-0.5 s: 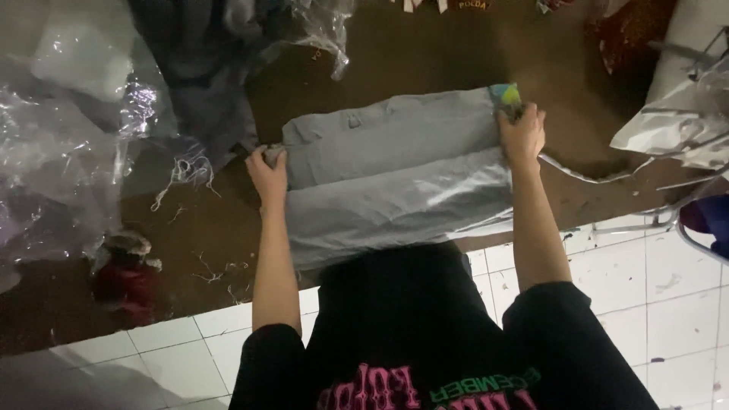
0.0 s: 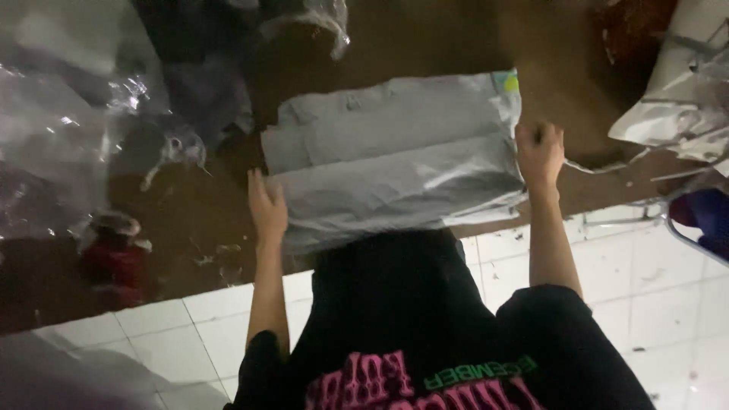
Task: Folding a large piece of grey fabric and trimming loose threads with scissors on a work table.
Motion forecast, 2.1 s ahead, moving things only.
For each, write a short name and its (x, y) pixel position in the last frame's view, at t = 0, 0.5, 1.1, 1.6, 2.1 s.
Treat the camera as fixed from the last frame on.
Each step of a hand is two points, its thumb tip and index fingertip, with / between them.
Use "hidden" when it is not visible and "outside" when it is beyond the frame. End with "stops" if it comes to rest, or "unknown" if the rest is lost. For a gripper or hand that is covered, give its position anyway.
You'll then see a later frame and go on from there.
yellow-handled scissors: (538, 136) (534, 187) (532, 220) (541, 213) (502, 117)
left hand: (278, 185)/(257, 171) (272, 240)/(253, 249) (288, 250)/(305, 244) (285, 238)/(297, 238) (273, 142)/(278, 152)
right hand: (520, 125)/(535, 128) (520, 180)/(525, 180) (521, 189)/(515, 207) (533, 189)/(543, 171) (512, 81)/(511, 90)

